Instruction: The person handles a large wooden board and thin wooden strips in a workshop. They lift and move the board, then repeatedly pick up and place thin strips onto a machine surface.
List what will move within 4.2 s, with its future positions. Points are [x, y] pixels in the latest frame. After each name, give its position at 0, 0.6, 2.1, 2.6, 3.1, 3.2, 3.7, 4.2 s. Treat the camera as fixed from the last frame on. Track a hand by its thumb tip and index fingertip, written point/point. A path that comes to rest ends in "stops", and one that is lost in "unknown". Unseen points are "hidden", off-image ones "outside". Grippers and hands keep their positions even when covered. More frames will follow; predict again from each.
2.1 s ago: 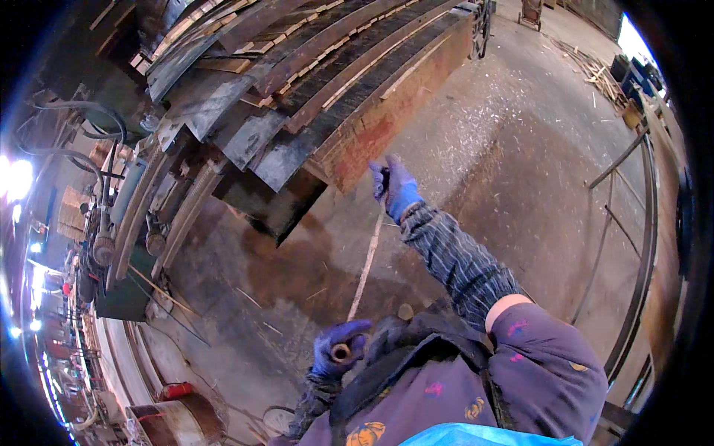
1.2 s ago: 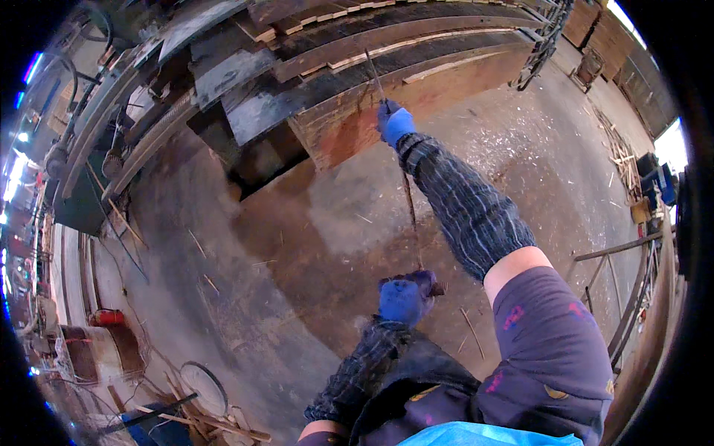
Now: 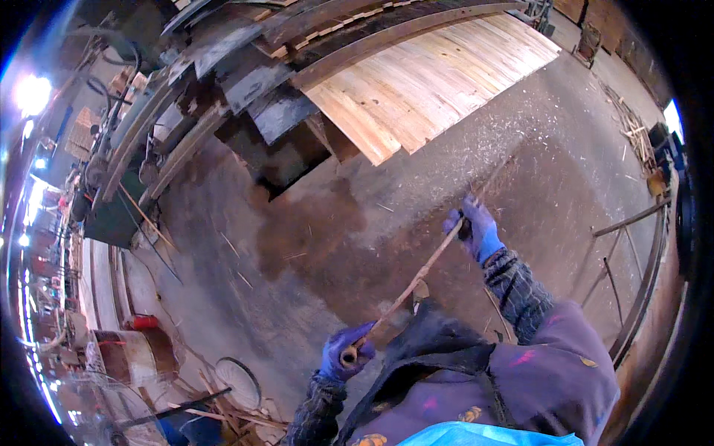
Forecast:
long metal hook rod with handle: [433, 260] [354, 252] hidden hidden hidden hidden [281, 62] [242, 76]
large glued wooden board: [430, 78] [437, 73] [406, 32] [423, 44] [412, 45] [400, 38] [328, 11] [284, 4]
left hand: [370, 345]/[366, 324] [344, 257]/[341, 266] [294, 57]/[307, 61] [293, 40]/[301, 44] [294, 39]/[303, 45] [296, 41]/[304, 45] [284, 60]/[294, 61] [238, 77]/[244, 78]
right hand: [463, 203]/[458, 200] [430, 120]/[417, 120] [464, 192]/[478, 193] [411, 136]/[418, 140] [434, 120]/[442, 123] [435, 118]/[443, 121] [366, 114]/[371, 119] [248, 44]/[249, 39]

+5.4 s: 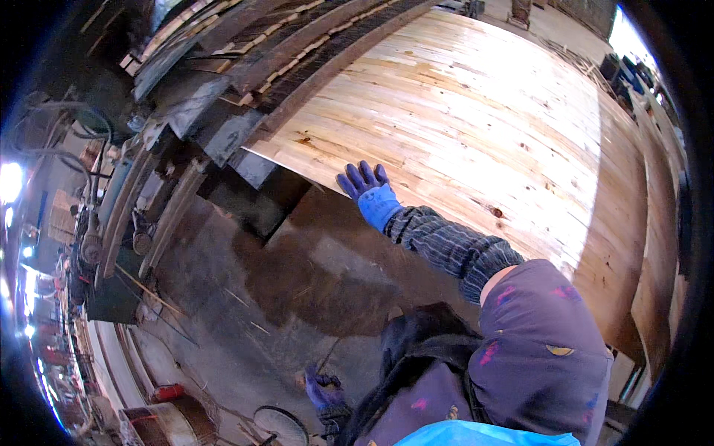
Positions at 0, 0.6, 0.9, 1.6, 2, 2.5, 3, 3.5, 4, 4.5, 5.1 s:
long metal hook rod with handle: [327, 357] [266, 200] [270, 195] [280, 185] [286, 180] [292, 177] [297, 175] [302, 173] [229, 158] [211, 171] [220, 209]
large glued wooden board: [480, 139] [433, 117] [489, 147] [510, 165] [434, 114] [426, 109] [396, 102] [350, 89] [330, 100] [261, 79] [296, 83]
left hand: [307, 368]/[314, 375] [262, 181]/[276, 180] [278, 159]/[288, 153] [270, 147]/[281, 149] [287, 164]/[298, 166] [272, 145]/[287, 148] [293, 153]/[306, 159] [304, 179]/[317, 178] [230, 155]/[241, 157] [215, 173]/[219, 173] [203, 203]/[205, 207]
right hand: [356, 194]/[342, 176] [390, 222]/[376, 198] [557, 324]/[549, 300] [539, 307]/[535, 299] [479, 236]/[512, 221] [315, 176]/[305, 158] [328, 181]/[318, 164] [349, 184]/[343, 167] [355, 220]/[368, 197] [237, 134]/[237, 119] [228, 122]/[233, 117]

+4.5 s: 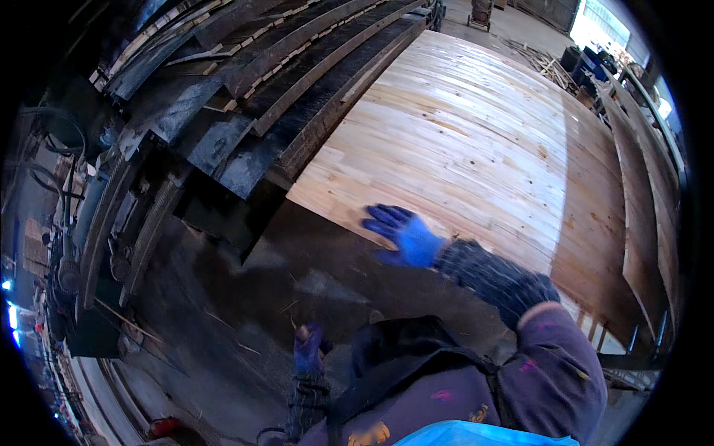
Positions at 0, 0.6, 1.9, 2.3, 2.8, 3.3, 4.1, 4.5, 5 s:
long metal hook rod with handle: [298, 323] [339, 376] [263, 283] [276, 249] [277, 220] [298, 177] [231, 223] [251, 233] [254, 227]
large glued wooden board: [480, 151] [480, 154] [424, 110] [426, 108] [454, 115] [463, 120] [463, 120] hidden hidden
left hand: [318, 328]/[315, 321] [299, 377]/[300, 379] [270, 274]/[270, 277] [268, 243]/[270, 246] [276, 211]/[277, 215] [284, 195]/[285, 196] [243, 241]/[243, 241] [257, 242]/[259, 244] [262, 235]/[263, 237]
right hand: [378, 254]/[366, 219] [288, 206]/[293, 192] [362, 192]/[360, 187] [394, 190]/[391, 180] [442, 188]/[436, 176] [429, 172]/[428, 151] [246, 111]/[242, 98] [225, 87]/[224, 79] [217, 85]/[211, 78]

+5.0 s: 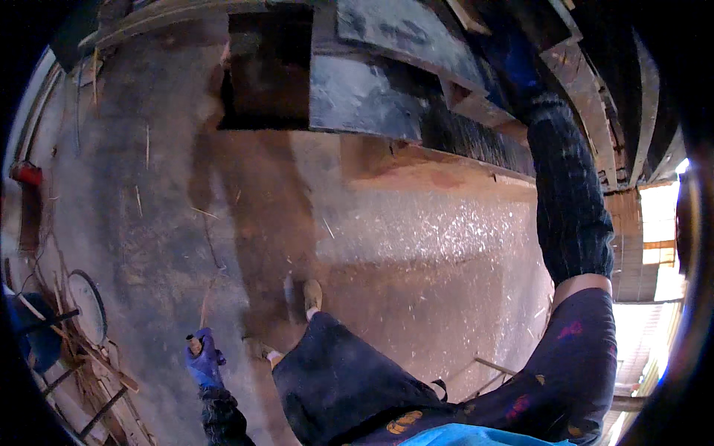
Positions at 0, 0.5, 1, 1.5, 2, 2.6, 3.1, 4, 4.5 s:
long metal hook rod with handle: [206, 299] [197, 309] [195, 312] [194, 312] [196, 304] [194, 308] [195, 309] [195, 313] [205, 314]
thin wooden strip: [462, 13] outside outside outside [448, 4] outside outside [480, 10] [480, 10]
left hand: [205, 335]/[204, 334] [194, 353]/[192, 350] [196, 360]/[195, 356] [192, 357]/[192, 354] [191, 348]/[190, 346] [195, 352]/[194, 350] [198, 353]/[197, 350] [201, 330]/[199, 332] [221, 347]/[218, 347]
right hand: [468, 34]/[473, 8] [465, 20]/[465, 3] [448, 5]/outside [484, 34]/[474, 21] [472, 19]/[463, 4] [478, 21]/[466, 3] [440, 14]/outside [536, 1]/[533, 0] outside

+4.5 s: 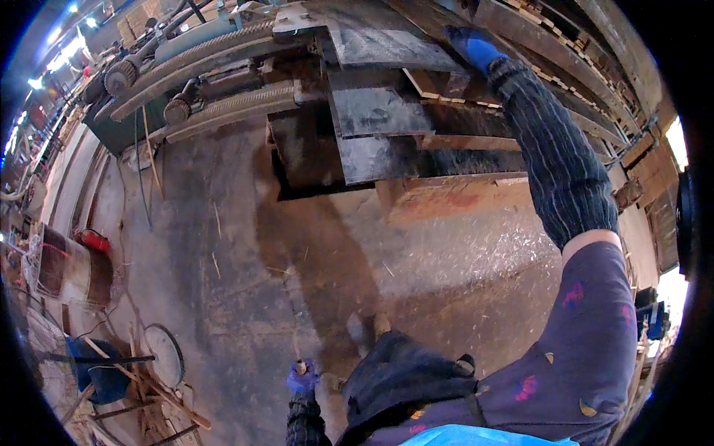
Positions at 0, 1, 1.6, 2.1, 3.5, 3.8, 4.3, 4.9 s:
long metal hook rod with handle: [296, 338] [291, 335] [288, 348] [316, 371] [394, 394] [429, 381] [624, 239] [641, 153]
thin pale wooden strip: [424, 17] [427, 18] [441, 19] stops
left hand: [309, 363]/[307, 365] [293, 344]/[291, 346] [292, 368]/[291, 363] [306, 383]/[305, 381] [298, 440]/[303, 414] [331, 434]/[334, 412] [543, 351]/[544, 333] [646, 211]/[639, 198]
right hand: [444, 30]/[445, 28] [435, 46]/[439, 42] [459, 296]/[495, 265] [417, 377]/[443, 364] [448, 348]/[445, 354] [497, 324]/[490, 322] [608, 235]/[634, 208] [625, 116]/[626, 109]

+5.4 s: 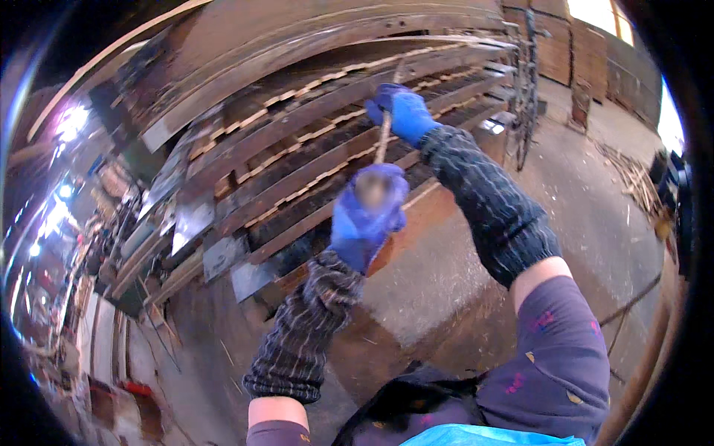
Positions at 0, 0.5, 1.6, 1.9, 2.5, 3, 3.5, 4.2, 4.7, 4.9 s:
long metal hook rod with handle: [386, 128] [293, 207] [192, 345] [184, 356] [167, 366] outside outside [269, 435] outside outside
thin pale wooden strip: [191, 198] [191, 198] [191, 198] [191, 198] [191, 198] [216, 181] [208, 177] [203, 191] [203, 183] [202, 183]
left hand: [402, 183]/[401, 174] [283, 327]/[282, 303] [169, 422]/[168, 407] [187, 440]/[186, 430] outside outside outside outside outside outside
right hand: [370, 108]/[377, 107] [288, 163]/[285, 154] [193, 317]/[190, 314] [181, 339]/[180, 332] [251, 178]/[248, 158] [247, 160]/[249, 154] [254, 160]/[254, 140] [241, 168]/[244, 153] [237, 158]/[233, 146] [240, 158]/[240, 149]

